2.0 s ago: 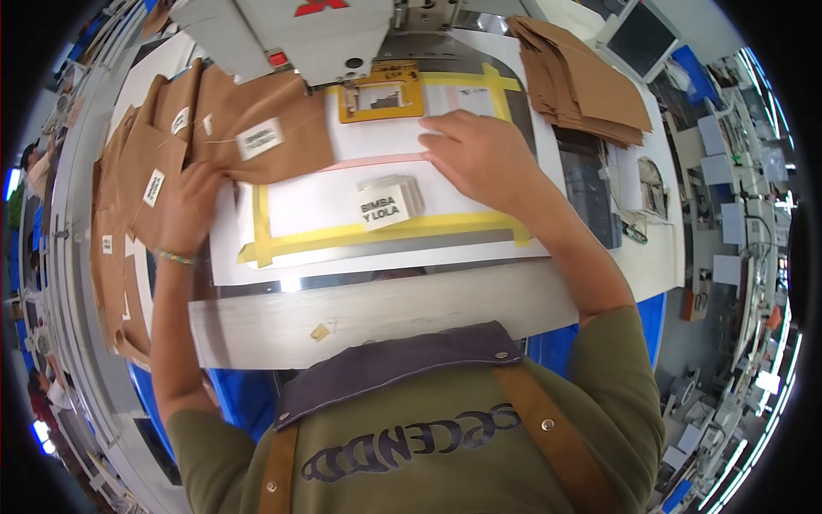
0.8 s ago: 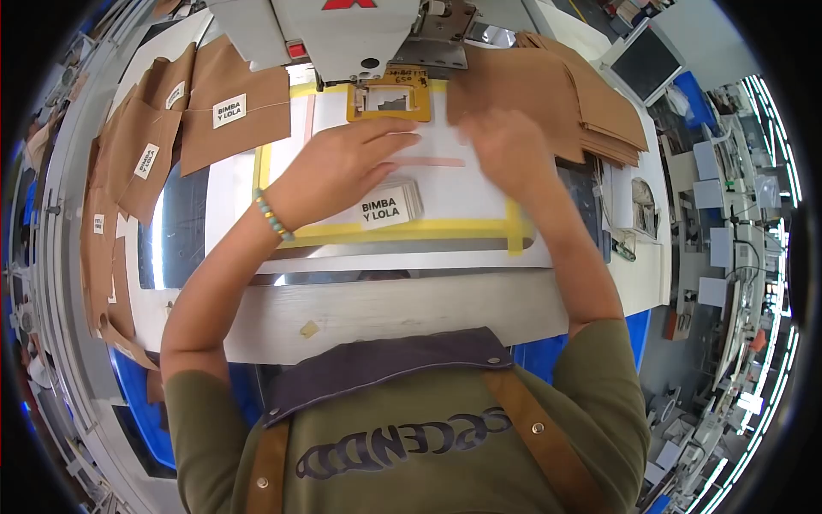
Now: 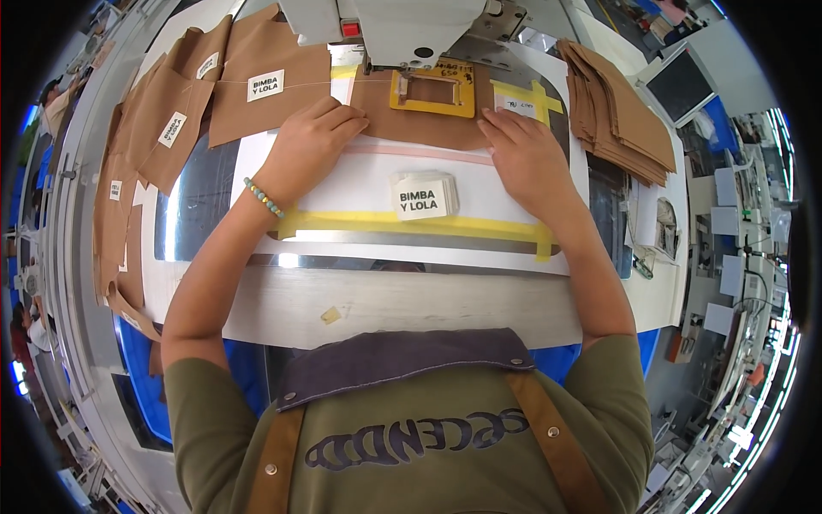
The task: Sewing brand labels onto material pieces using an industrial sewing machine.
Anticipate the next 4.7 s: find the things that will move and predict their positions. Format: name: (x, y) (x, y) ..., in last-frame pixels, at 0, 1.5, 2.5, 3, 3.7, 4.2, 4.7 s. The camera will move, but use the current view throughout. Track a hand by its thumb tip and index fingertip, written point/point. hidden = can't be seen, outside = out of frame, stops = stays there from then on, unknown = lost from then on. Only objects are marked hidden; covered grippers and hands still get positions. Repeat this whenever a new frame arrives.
white BIMBA Y LOLA label: (420, 199) (420, 199) (420, 199) (420, 199) (420, 181) (439, 98) (429, 95)
left hand: (339, 137)/(357, 123) (344, 172)/(355, 141) (343, 172)/(356, 148) (396, 209)/(406, 153) (396, 196)/(409, 149) (381, 171)/(391, 120) (410, 136)/(422, 99)
right hand: (494, 151)/(485, 123) (488, 191)/(488, 135) (496, 183)/(487, 139) (443, 220)/(434, 180) (430, 198)/(425, 162) (447, 85)/(445, 79) (436, 88)/(435, 84)

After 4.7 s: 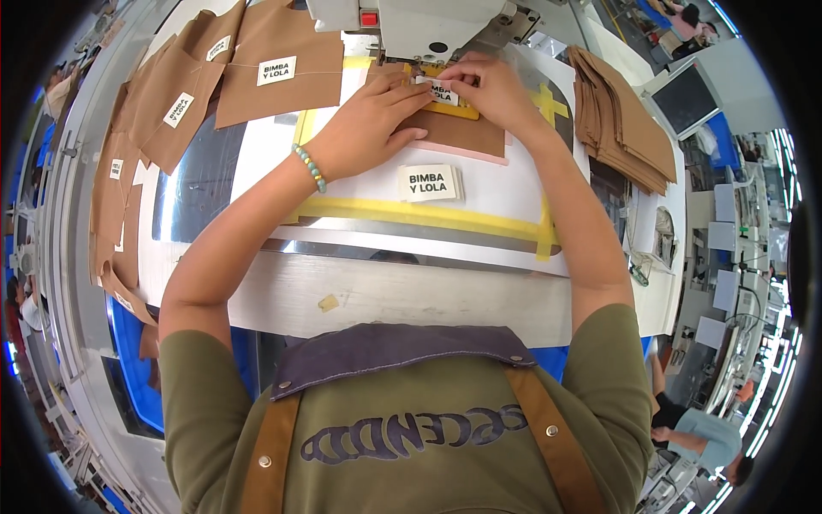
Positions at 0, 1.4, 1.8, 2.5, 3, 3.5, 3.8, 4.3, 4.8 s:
white BIMBA Y LOLA label: (438, 91) (436, 90) (440, 78) (416, 78) stops
left hand: (416, 130)/(431, 95) (389, 122)/(397, 88) (370, 119)/(382, 87) (368, 117)/(386, 81) (387, 115)/(403, 84) (390, 114)/(405, 95) (390, 116)/(406, 97) (390, 104)/(406, 78) (333, 109)/(343, 71)
right hand: (445, 85)/(444, 81) (462, 111)/(430, 100) (459, 100)/(433, 87) (530, 89)/(522, 70) (552, 78)/(542, 67) (550, 78)/(541, 68) (548, 80)/(540, 71) (539, 85)/(531, 76) (474, 120)/(468, 105)

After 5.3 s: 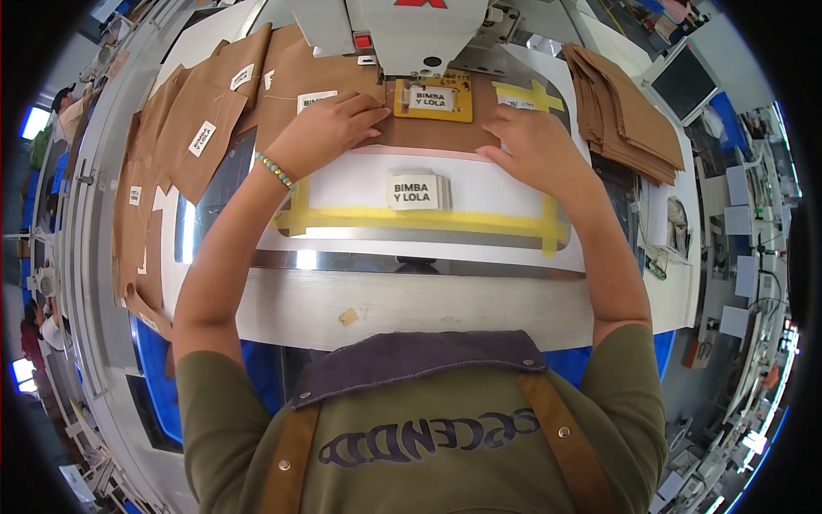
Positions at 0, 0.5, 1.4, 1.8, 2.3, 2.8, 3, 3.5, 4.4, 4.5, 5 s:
brown material piece: (430, 125) (444, 127) (365, 120) (313, 122) (313, 122) (313, 122) (313, 122) (313, 122) (302, 114) stops
white BIMBA Y LOLA label: (432, 99) (440, 101) (350, 123) (316, 123) (316, 123) (316, 123) (316, 123) (316, 123) (293, 112) stops
brown material piece: (200, 137) (200, 137) (200, 137) (200, 137) (156, 182) (189, 229) (177, 247) hidden hidden hidden hidden
brown material piece: (239, 68) (239, 68) (239, 68) (195, 92) (169, 136) (154, 190) (139, 232) (142, 246) stops
brown material piece: (135, 195) (135, 195) (135, 195) (135, 195) (135, 195) (124, 289) (128, 326) hidden hidden hidden hidden
left hand: (369, 135)/(381, 114) (386, 137)/(390, 117) (298, 179)/(305, 167) (235, 114)/(231, 94) (212, 141)/(200, 143) (169, 206)/(148, 213) (144, 255)/(136, 274) (165, 198)/(148, 196) (284, 120)/(269, 87) (295, 125)/(284, 89) (290, 139)/(293, 102)
right hand: (486, 149)/(493, 132) (483, 162)/(508, 153) (499, 160)/(503, 159) (544, 170)/(543, 162) (542, 169)/(542, 158) (549, 165)/(549, 155) (545, 165)/(546, 153) (541, 164)/(542, 155) (620, 137)/(619, 128) (641, 136)/(642, 125) (628, 134)/(634, 124)

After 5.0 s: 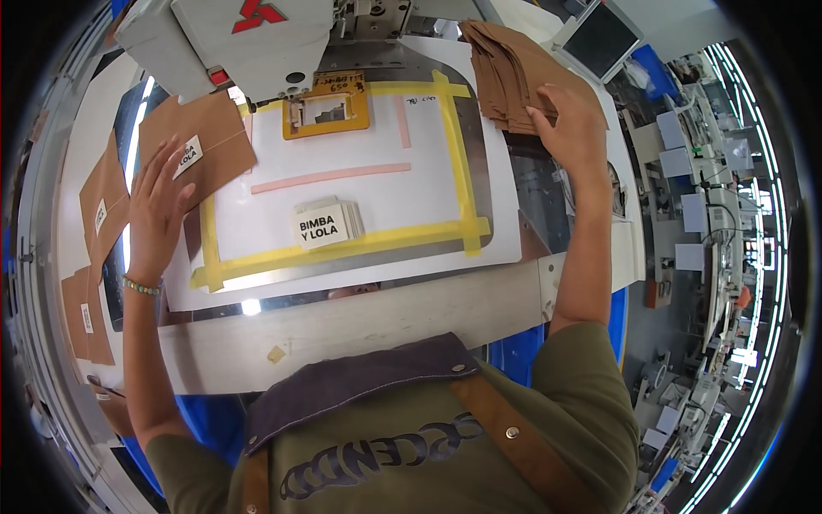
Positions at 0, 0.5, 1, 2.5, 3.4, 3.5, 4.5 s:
brown material piece: (552, 75) (553, 74) (551, 72) (538, 69) (373, 122) (364, 125) (319, 145)
left hand: (186, 186)/(183, 146) (317, 250)/(321, 191) (321, 260)/(341, 201) (318, 236)/(330, 197) (324, 166)/(332, 156) (312, 168)/(320, 158) (268, 218)/(266, 176)
right hand: (538, 103)/(542, 91) (540, 100)/(544, 94) (544, 98)/(545, 94) (546, 87)/(547, 86) (424, 169)/(412, 151) (428, 167)/(416, 149) (404, 193)/(397, 139)

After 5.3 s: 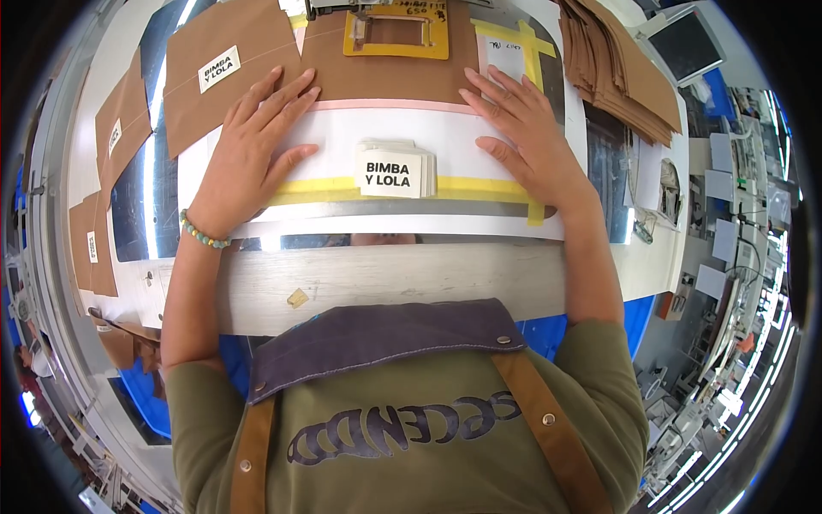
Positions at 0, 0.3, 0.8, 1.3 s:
left hand: (306, 146)/(313, 90) (310, 143)/(313, 92) (349, 188)/(354, 113) (375, 197)/(387, 133)
right hand: (475, 143)/(465, 92) (476, 144)/(464, 98) (421, 191)/(422, 126) (598, 376)/(603, 283)

